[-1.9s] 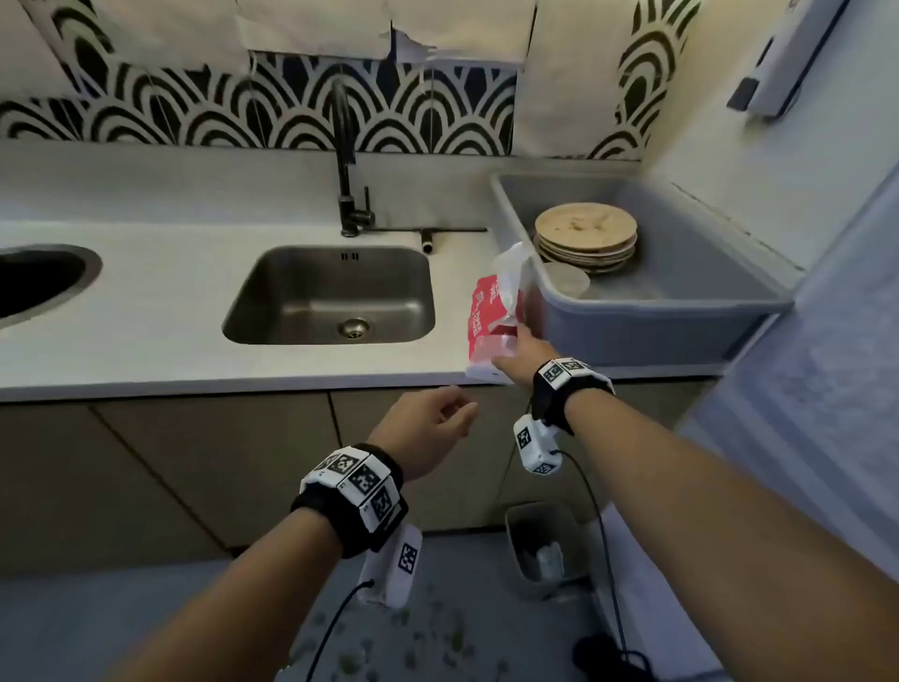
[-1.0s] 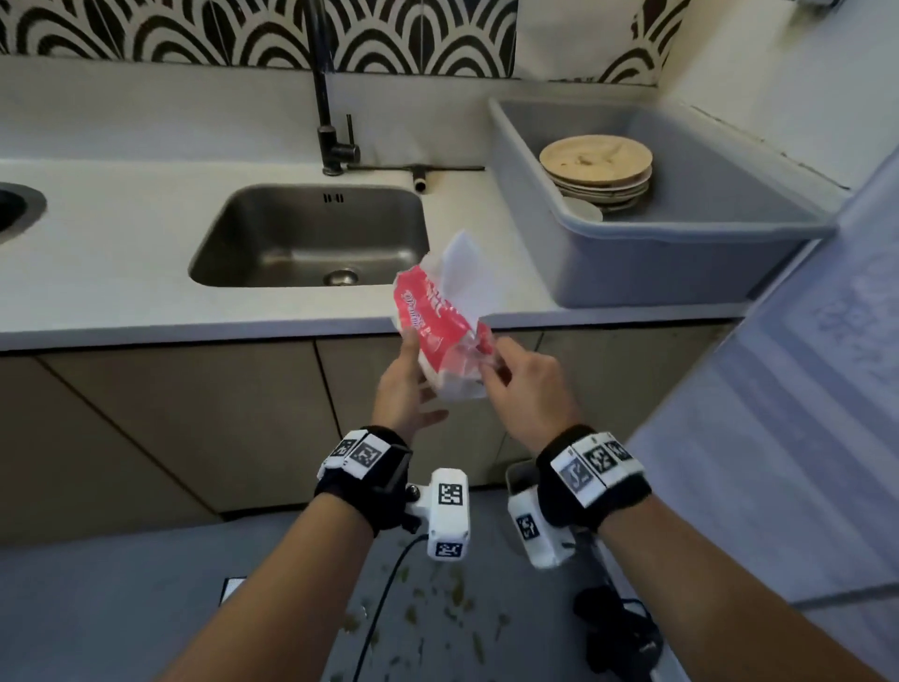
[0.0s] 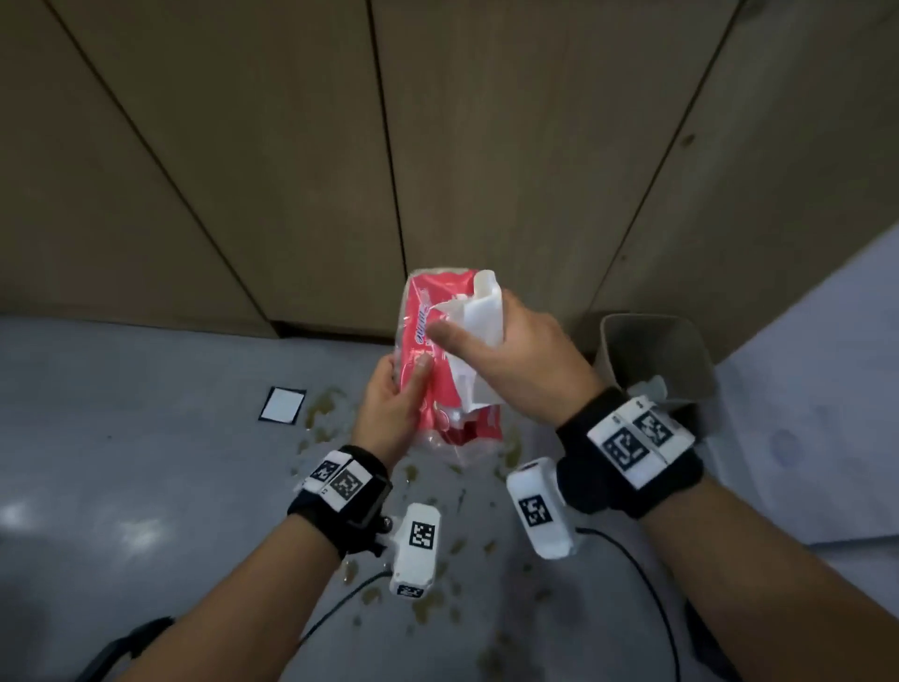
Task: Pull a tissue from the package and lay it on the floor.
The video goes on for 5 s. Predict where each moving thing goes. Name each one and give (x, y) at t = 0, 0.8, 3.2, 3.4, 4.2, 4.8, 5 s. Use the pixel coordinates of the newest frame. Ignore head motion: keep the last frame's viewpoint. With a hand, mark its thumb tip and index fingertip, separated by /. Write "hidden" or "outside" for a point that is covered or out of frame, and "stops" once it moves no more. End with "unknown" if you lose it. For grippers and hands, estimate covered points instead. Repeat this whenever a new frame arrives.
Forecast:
red tissue package: (447, 363) (395, 427) hidden (372, 452) (378, 424) (331, 421) (336, 440)
white tissue: (475, 335) (480, 380) (539, 423) (538, 424) (547, 427) stops
white tissue: hidden hidden hidden (429, 428) (435, 385) (482, 353) (473, 375)
white tissue: hidden hidden hidden hidden hidden (337, 387) (346, 406)
left hand: (428, 356)/(427, 364) (376, 421)/(386, 431) unknown
right hand: (428, 323)/(461, 309) (509, 366)/(515, 360) (514, 450)/(522, 438) (511, 432)/(517, 424) (468, 356)/(465, 370) (513, 359)/(512, 368) (509, 378)/(510, 380)

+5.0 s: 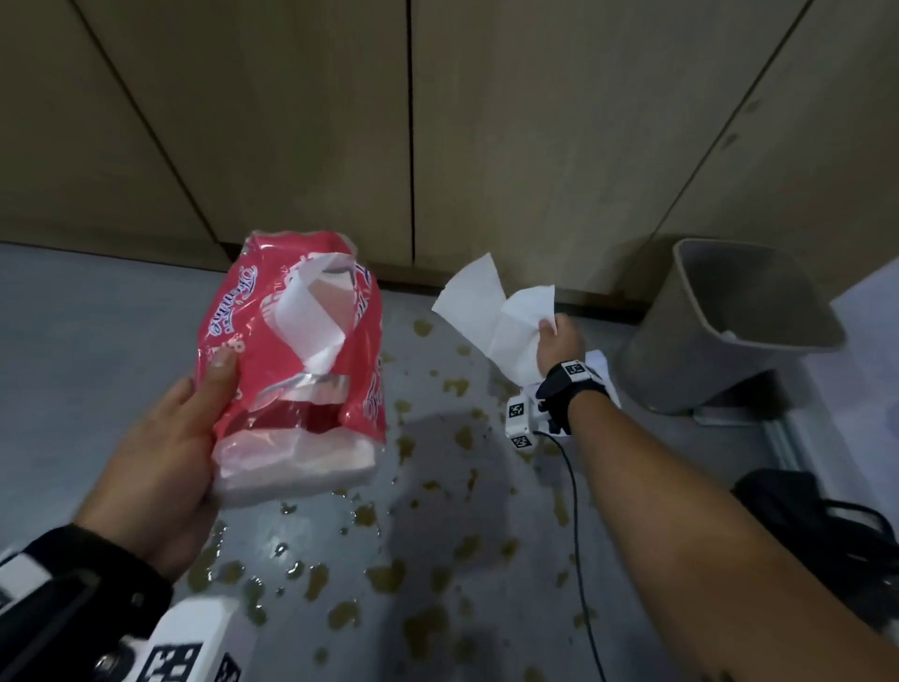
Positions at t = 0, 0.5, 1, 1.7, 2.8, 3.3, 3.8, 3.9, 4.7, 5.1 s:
red tissue package: (295, 366) (287, 397) (292, 397) (305, 355) (239, 248) (250, 282) (260, 285) (256, 296) (247, 301) (221, 308)
white tissue: (494, 318) (486, 369) (487, 373) (507, 368) stops
white tissue: (315, 309) (308, 340) (318, 340) (329, 319) (314, 139) (306, 234) (321, 235) (316, 243) (330, 183) (393, 270)
left hand: (227, 357)/(276, 360) (216, 383)/(249, 378) (212, 380)/(246, 372) (259, 343)/(279, 352) (182, 208)/(217, 236) (212, 245)/(217, 267) (222, 255)/(226, 278) (219, 266)/(219, 294) (201, 265)/(213, 313) (178, 274)/(192, 314)
right hand: (545, 321)/(544, 326) (528, 350)/(535, 346) (471, 395)/(483, 374) (399, 265)/(398, 314) (292, 185)/(325, 232) (333, 217)/(341, 242) (371, 219)/(373, 233) (369, 228)/(371, 241) (426, 161)/(424, 176) (442, 288)/(444, 300)

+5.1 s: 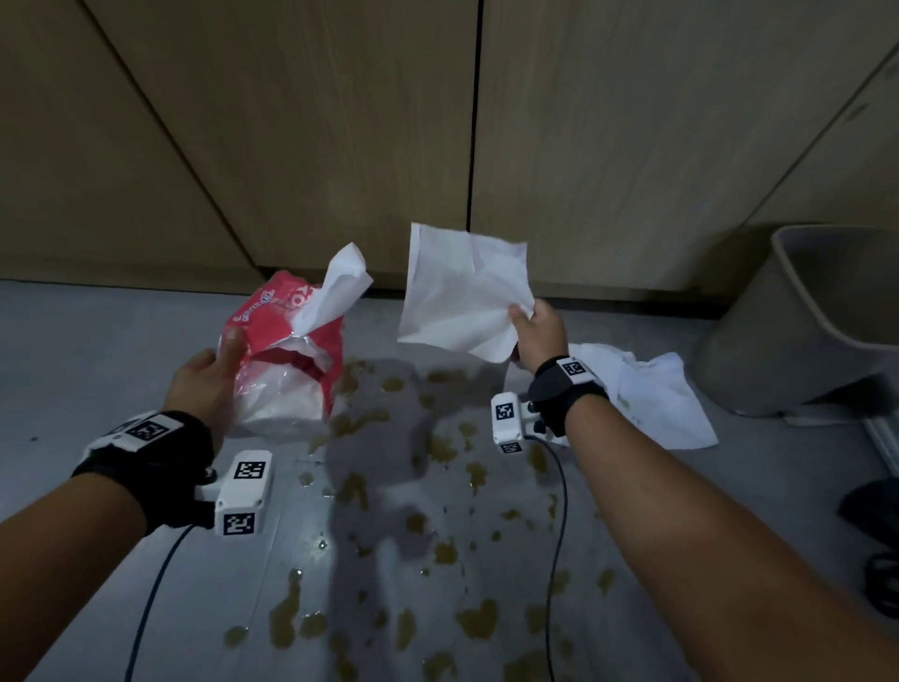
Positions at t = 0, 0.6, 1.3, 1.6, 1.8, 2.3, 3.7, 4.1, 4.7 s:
red tissue package: (285, 352) (281, 365) (309, 351) (314, 345) (308, 343) (260, 344) (229, 364) (225, 369) (250, 357)
white tissue: (465, 293) (465, 370) (484, 359) stops
white tissue: (332, 288) (332, 322) (160, 300) (303, 294) (310, 301) (374, 256) (297, 379) (286, 382) (469, 400)
white tissue: hidden hidden hidden hidden hidden (283, 314) (253, 336) (247, 340) (270, 329)
left hand: (239, 321)/(254, 361) (236, 339)/(260, 352) (265, 326)/(284, 351) (283, 326)/(291, 339) (281, 328)/(281, 335) (216, 331)/(213, 344) (186, 351)/(187, 363) (183, 355)/(181, 367) (208, 349)/(217, 354)
right hand: (512, 304)/(512, 316) (504, 364)/(527, 352) (418, 341)/(421, 355) (376, 272)/(389, 328) (390, 289)/(407, 322) (458, 249)/(450, 260) (378, 353)/(410, 326) (343, 414)/(361, 393) (354, 381)/(367, 356)

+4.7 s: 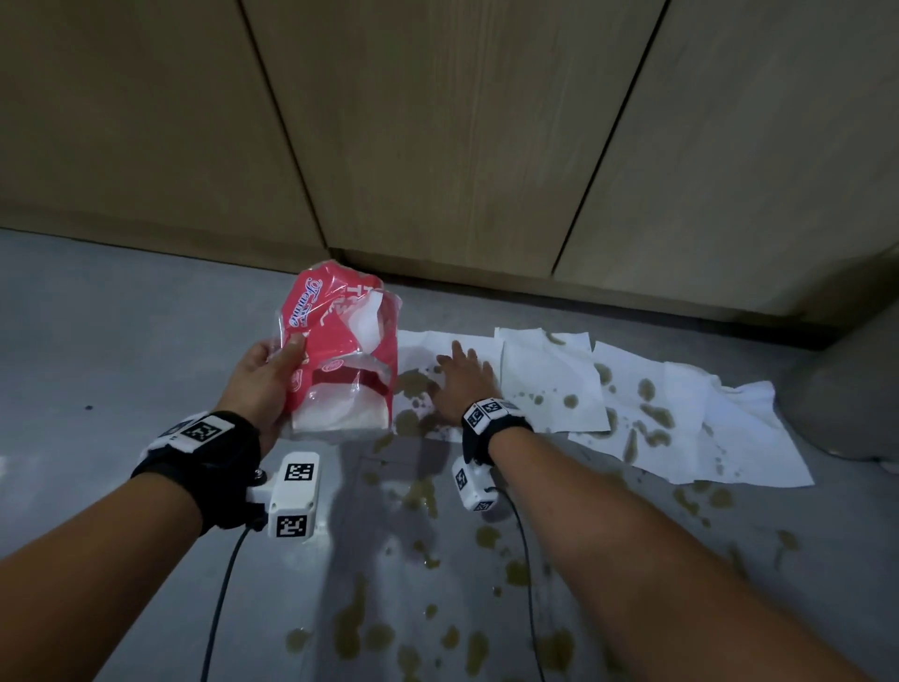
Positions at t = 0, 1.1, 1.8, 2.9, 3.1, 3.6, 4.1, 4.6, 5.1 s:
red tissue package: (340, 349) (492, 360) (604, 386) (551, 408) (552, 407) (563, 406) (578, 401) (509, 392) (505, 388)
white tissue: (365, 321) (626, 345) (865, 420) (771, 541) (783, 544) (799, 546) stops
white tissue: hidden hidden hidden (719, 435) (722, 435) (736, 425) (857, 451) (850, 422) (712, 533)
left hand: (302, 337)/(305, 342) (459, 332)/(459, 351) (596, 343)/(571, 351) (553, 369)/(527, 375) (555, 369)/(529, 374) (561, 365)/(537, 374) (577, 349)/(553, 359) (507, 343)/(482, 353) (499, 338)/(469, 349)
right hand: (430, 380)/(441, 354) (613, 283)/(610, 312) outside (827, 526)/(829, 517) (795, 526)/(814, 487) (728, 526)/(747, 486) (714, 373)/(689, 406) (769, 340)/(754, 349) (690, 472)/(686, 477)

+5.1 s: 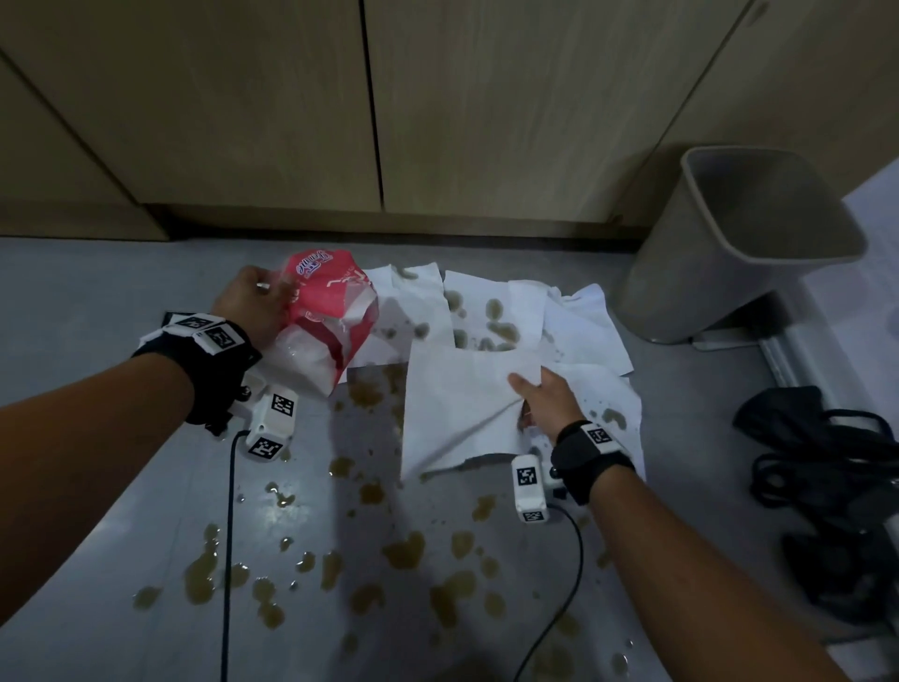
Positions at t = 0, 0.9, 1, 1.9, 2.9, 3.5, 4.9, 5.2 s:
red tissue package: (320, 319) (337, 325) (336, 325) (324, 294) (206, 288) (164, 299) (167, 311) (132, 310)
white tissue: (464, 408) (490, 438) (460, 443) stops
white tissue: hidden hidden hidden (345, 275) (328, 258) (374, 407) (225, 422) (225, 422)
white tissue: hidden hidden hidden hidden hidden (280, 251) (296, 279) (286, 272)
left hand: (295, 268)/(278, 286) (314, 273)/(300, 290) (313, 270)/(301, 291) (291, 247)/(287, 261) (159, 247)/(158, 275) (106, 263)/(116, 293) (118, 266)/(130, 289) (82, 267)/(91, 295)
right hand: (507, 372)/(506, 378) (457, 439)/(473, 397) (456, 437)/(472, 396) (362, 268)/(372, 298) (468, 249)/(466, 252) (435, 372)/(437, 378) (281, 255)/(296, 286) (299, 254)/(294, 275)

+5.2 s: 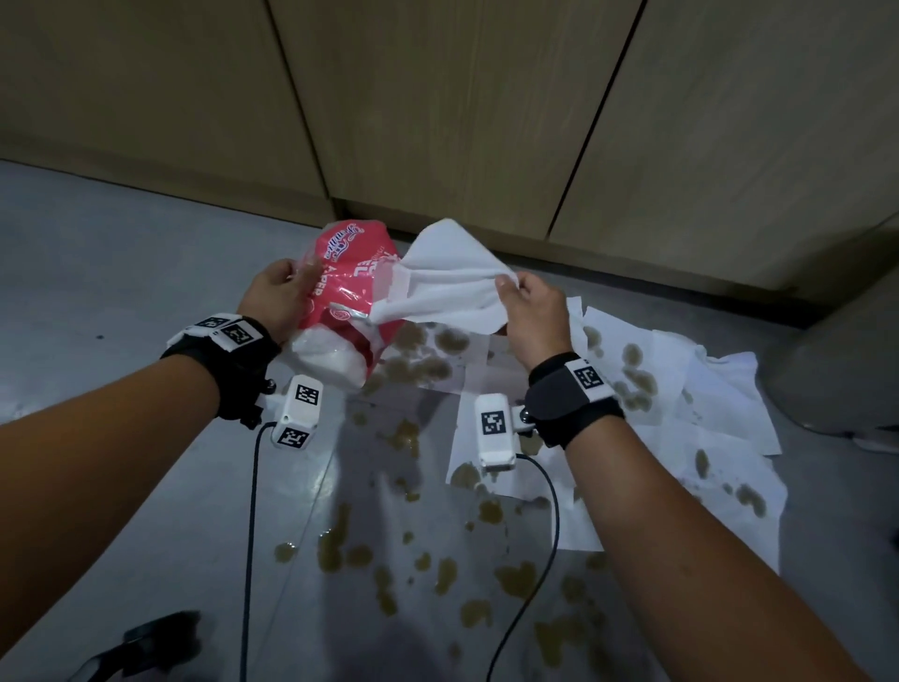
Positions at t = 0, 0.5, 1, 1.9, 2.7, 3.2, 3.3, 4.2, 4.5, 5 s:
red tissue package: (346, 300) (308, 285) (294, 289) (335, 313) (363, 351) (389, 405) (391, 399) (333, 401) (293, 396) (261, 372)
white tissue: (445, 281) (459, 331) (409, 401) (401, 409) (401, 409) (401, 409) (401, 409) (401, 409) (401, 409) hidden
white tissue: hidden (351, 257) (337, 261) (381, 296) (445, 327) (456, 405) (462, 407) (447, 404) (480, 404) (405, 467)
left hand: (320, 256)/(319, 281) (264, 247)/(269, 272) (248, 251)/(260, 270) (298, 268)/(303, 289) (316, 285)/(323, 317) (350, 347)/(353, 381) (363, 344)/(367, 375) (304, 360)/(302, 387) (253, 361)/(249, 398) (207, 354)/(229, 379)
right hand: (503, 278)/(494, 297) (504, 348)/(499, 369) (453, 412)/(461, 414) (408, 353)/(404, 365) (473, 288)/(476, 305) (470, 366)/(470, 391) (478, 390)/(486, 419) (528, 383)/(516, 412) (576, 415)/(558, 437) (470, 479)/(471, 505)

